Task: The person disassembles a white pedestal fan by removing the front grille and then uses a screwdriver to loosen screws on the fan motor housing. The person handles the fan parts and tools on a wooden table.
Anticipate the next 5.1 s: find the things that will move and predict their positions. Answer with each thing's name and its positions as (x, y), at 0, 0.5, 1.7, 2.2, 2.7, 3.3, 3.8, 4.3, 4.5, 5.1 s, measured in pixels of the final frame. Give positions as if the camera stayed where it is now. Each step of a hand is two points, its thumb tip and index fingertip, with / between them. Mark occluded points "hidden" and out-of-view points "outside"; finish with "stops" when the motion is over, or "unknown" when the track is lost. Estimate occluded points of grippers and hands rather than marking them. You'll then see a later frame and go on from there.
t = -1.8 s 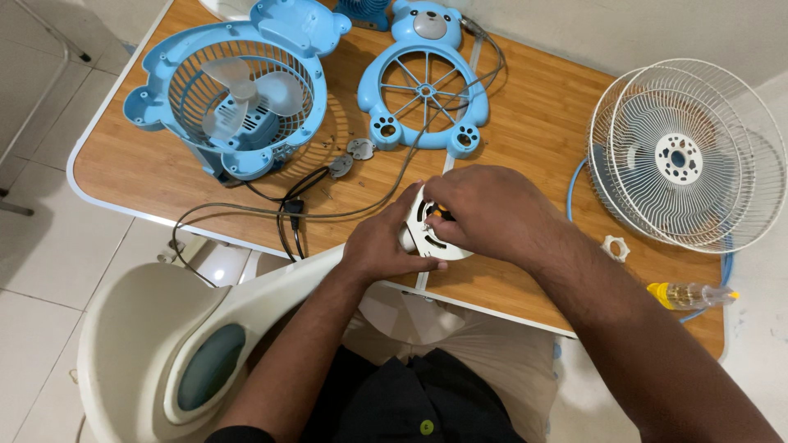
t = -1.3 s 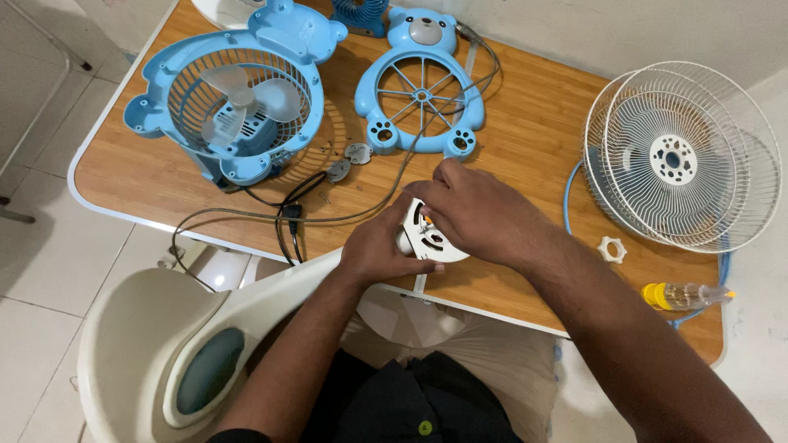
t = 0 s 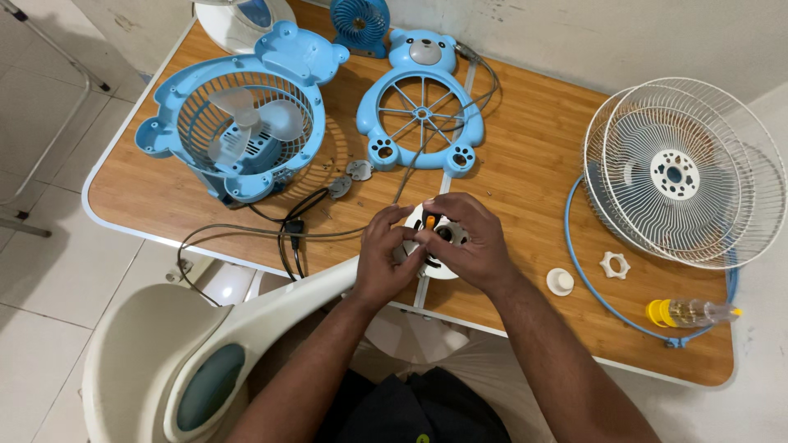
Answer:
orange and black screwdriver: (427, 229) (429, 225) (431, 225) (428, 231) (426, 235) (425, 231) (427, 230) (425, 231) (425, 237) (448, 206)
left hand: (424, 250)/(419, 236) (427, 252)/(423, 239) (428, 266)/(419, 237) (423, 263)/(418, 235) (423, 258)/(417, 235) (424, 256)/(424, 236) (431, 265)/(422, 229) (424, 251)/(422, 231) (425, 249)/(422, 238) (430, 260)/(424, 224)
right hand: (430, 232)/(429, 206) (423, 238)/(421, 204) (427, 237)/(420, 201) (427, 244)/(414, 208) (422, 244)/(410, 210) (426, 246)/(409, 214) (422, 238)/(409, 211) (425, 239)/(409, 211) (421, 239)/(415, 207) (448, 206)/(445, 170)

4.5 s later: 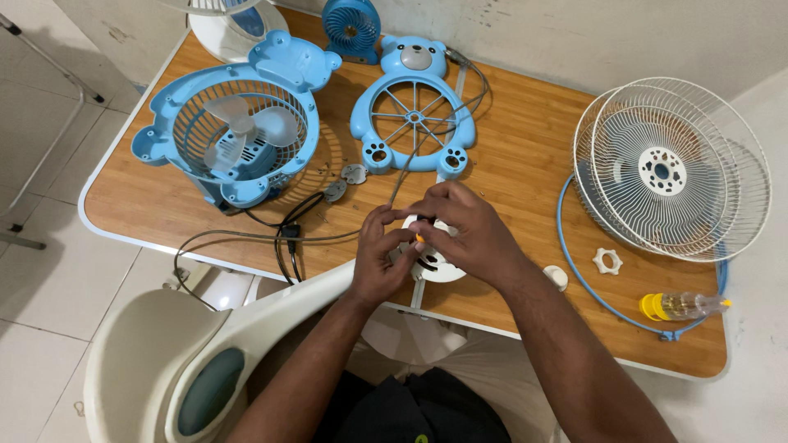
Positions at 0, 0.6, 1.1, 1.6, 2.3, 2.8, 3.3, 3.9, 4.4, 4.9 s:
orange and black screwdriver: (420, 235) (441, 204) (504, 218) (469, 239) (456, 247) (456, 245) (454, 248) (460, 251) (452, 239) (468, 246)
left hand: (420, 248)/(417, 237) (426, 259)/(418, 223) (428, 268)/(420, 220) (430, 268)/(420, 218) (430, 264)/(421, 216) (432, 265)/(424, 218) (450, 262)/(446, 227) (450, 261)/(450, 230) (456, 263)/(450, 226) (447, 251)/(456, 240)
right hand: (416, 236)/(409, 206) (441, 204)/(438, 169) (501, 221)/(515, 186) (462, 248)/(474, 218) (443, 261)/(449, 236) (450, 258)/(446, 229) (448, 259)/(445, 231) (445, 262)/(459, 239) (442, 253)/(443, 223) (465, 257)/(463, 227)

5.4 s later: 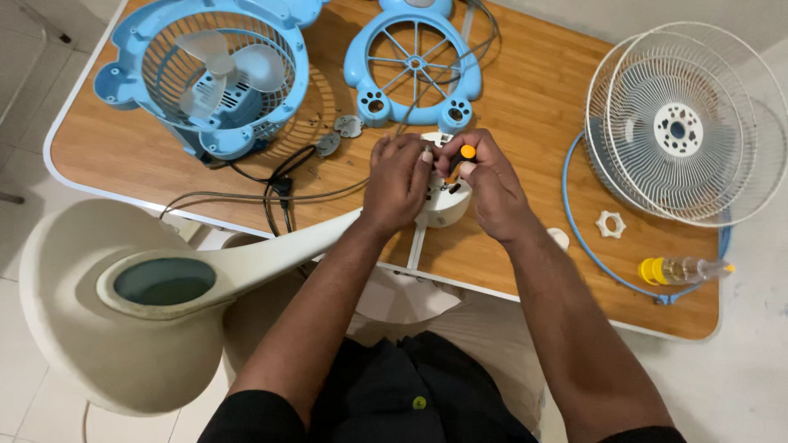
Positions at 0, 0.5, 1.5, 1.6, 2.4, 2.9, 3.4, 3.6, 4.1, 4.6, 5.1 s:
orange and black screwdriver: (463, 161) (453, 162) (445, 165) (443, 168) (441, 156) hidden hidden hidden hidden hidden (451, 166)
left hand: (426, 156)/(434, 150) (430, 168)/(432, 151) (459, 190)/(450, 161) (461, 191)/(450, 165) (454, 187)/(443, 163) (450, 193)/(446, 148) (465, 221)/(423, 139) (460, 222)/(425, 141) (461, 216)/(423, 142) (460, 218)/(424, 141) (460, 217)/(425, 136)
right hand: (463, 162)/(447, 152) (453, 146)/(451, 142) (441, 169)/(459, 151) (443, 172)/(442, 154) (436, 166)/(460, 148) (452, 169)/(466, 163) (461, 189)/(472, 178) (469, 193)/(474, 183) (468, 193)/(478, 185) (444, 178)/(445, 152) (443, 183)/(444, 143)

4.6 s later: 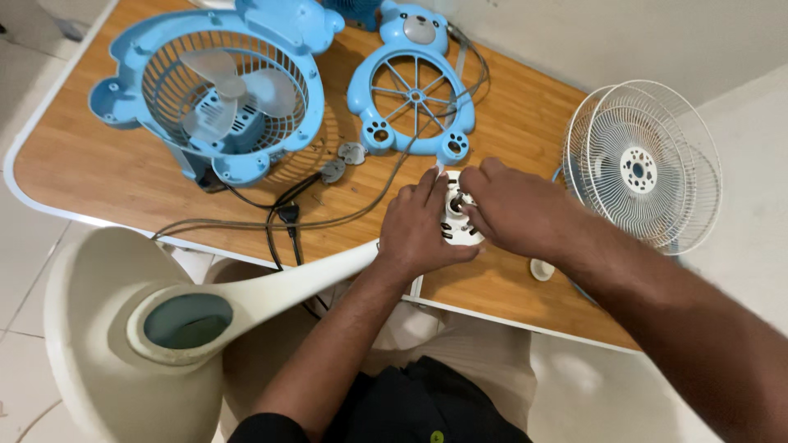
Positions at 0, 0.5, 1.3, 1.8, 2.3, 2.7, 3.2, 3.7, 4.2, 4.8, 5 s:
left hand: (472, 252)/(442, 176) (472, 250)/(445, 172) (467, 246)/(447, 173) (473, 250)/(447, 174) (472, 251)/(447, 174) (473, 252)/(447, 175) (465, 229)/(449, 176) (463, 230)/(466, 209) (466, 232)/(464, 201) stops
right hand: (468, 215)/(470, 191) (468, 220)/(471, 182) (462, 226)/(474, 196) (478, 214)/(489, 189) (484, 215)/(490, 183) (484, 213)/(484, 188) (480, 222)/(488, 192) (480, 220)/(486, 189) (480, 218)/(493, 180) (482, 225)/(491, 191) (481, 216)/(488, 193)

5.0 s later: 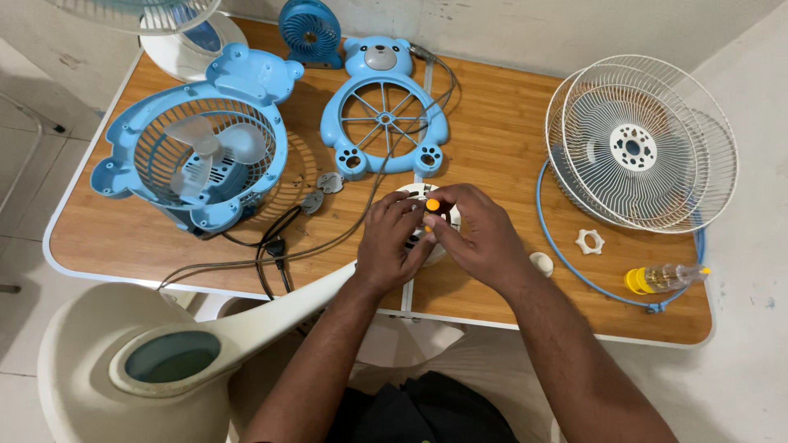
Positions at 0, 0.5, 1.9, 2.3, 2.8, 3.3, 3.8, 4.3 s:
right hand: (428, 222)/(433, 198) (426, 231)/(417, 199) (426, 225)/(429, 204) (424, 223)/(425, 200) (427, 223)/(417, 199) (423, 230)/(422, 199) (430, 221)/(416, 198) (427, 221)/(415, 174)

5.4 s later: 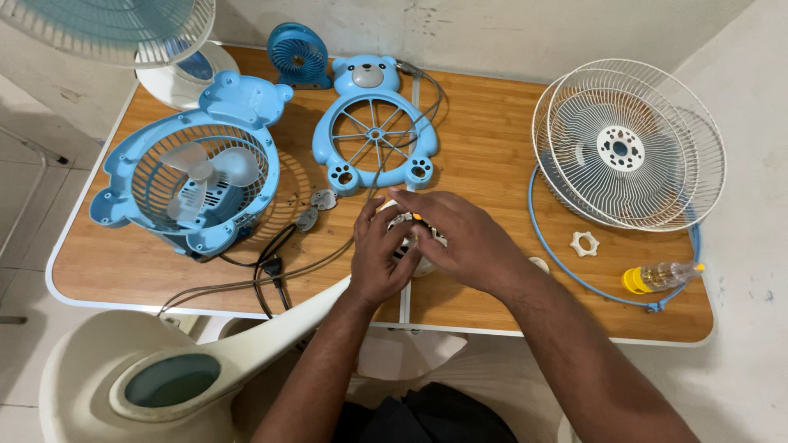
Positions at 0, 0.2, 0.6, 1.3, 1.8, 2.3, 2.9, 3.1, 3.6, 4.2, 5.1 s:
right hand: (410, 234)/(394, 187) (410, 232)/(398, 184) (412, 232)/(397, 182) (413, 230)/(406, 180) (419, 231)/(408, 170) (415, 232)/(421, 178) (419, 234)/(410, 202) (415, 230)/(415, 204) (413, 231)/(411, 192) (408, 240)/(408, 213) (416, 229)/(403, 203)

